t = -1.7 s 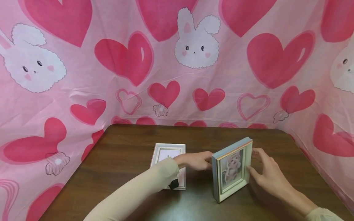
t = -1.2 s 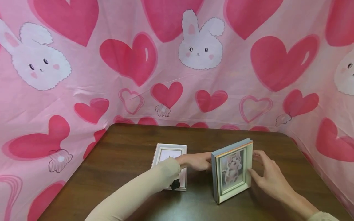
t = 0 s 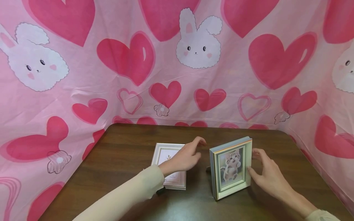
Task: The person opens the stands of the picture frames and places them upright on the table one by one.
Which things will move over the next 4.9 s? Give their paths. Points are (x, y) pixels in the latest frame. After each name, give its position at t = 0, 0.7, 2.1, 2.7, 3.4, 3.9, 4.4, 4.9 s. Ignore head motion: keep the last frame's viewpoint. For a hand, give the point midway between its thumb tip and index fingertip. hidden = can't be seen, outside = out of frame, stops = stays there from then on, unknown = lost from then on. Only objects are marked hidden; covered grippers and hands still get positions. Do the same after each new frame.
pale green picture frame with kitten photo: (231, 168) (232, 167) (233, 164) (234, 161) (236, 159) stops
left hand: (204, 149) (217, 173) (218, 165) (218, 162) (220, 156) (222, 154) stops
right hand: (250, 161) (251, 161) (253, 163) (255, 162) (256, 161) stops

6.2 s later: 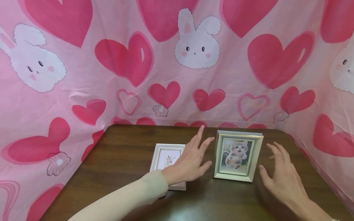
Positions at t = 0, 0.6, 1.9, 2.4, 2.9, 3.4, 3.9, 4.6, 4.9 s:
left hand: (214, 152) (209, 158) (197, 162) (189, 161) (184, 160) (175, 157) (160, 155) (153, 157) (153, 160)
right hand: (268, 157) (260, 162) (221, 164) (209, 163) (197, 161) (190, 161) (187, 163) (183, 165) (181, 166)

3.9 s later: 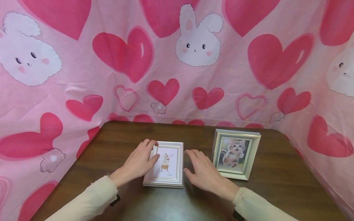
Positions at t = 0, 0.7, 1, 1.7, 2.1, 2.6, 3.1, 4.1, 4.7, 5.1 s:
left hand: (158, 153) (151, 155) (151, 158) (152, 161) stops
right hand: (185, 162) (181, 163) (179, 164) stops

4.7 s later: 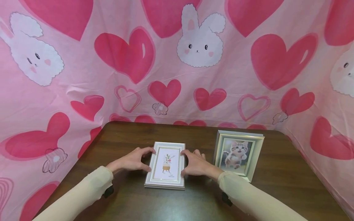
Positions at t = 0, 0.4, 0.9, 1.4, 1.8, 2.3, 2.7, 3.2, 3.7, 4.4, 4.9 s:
white picture frame with plant illustration: (166, 164) (166, 164) (167, 164) (166, 163) (166, 162) (167, 162) (167, 160) (167, 159) (167, 157) stops
right hand: (180, 166) (180, 167) (180, 167) (180, 166) (180, 165) (180, 164) (180, 162) (180, 161) (180, 159) stops

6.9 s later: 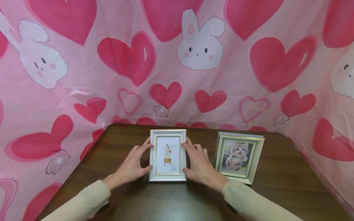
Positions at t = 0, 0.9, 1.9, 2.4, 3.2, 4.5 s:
left hand: (152, 158) (152, 160) (152, 162) (151, 163) (150, 161) (150, 167)

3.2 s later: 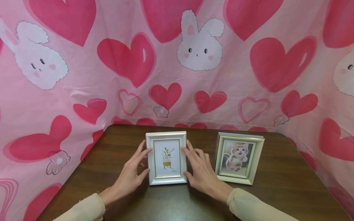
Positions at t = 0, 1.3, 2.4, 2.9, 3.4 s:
left hand: (150, 162) (150, 168) (150, 173) (150, 175) (152, 177)
right hand: (182, 163) (183, 161) (185, 156) stops

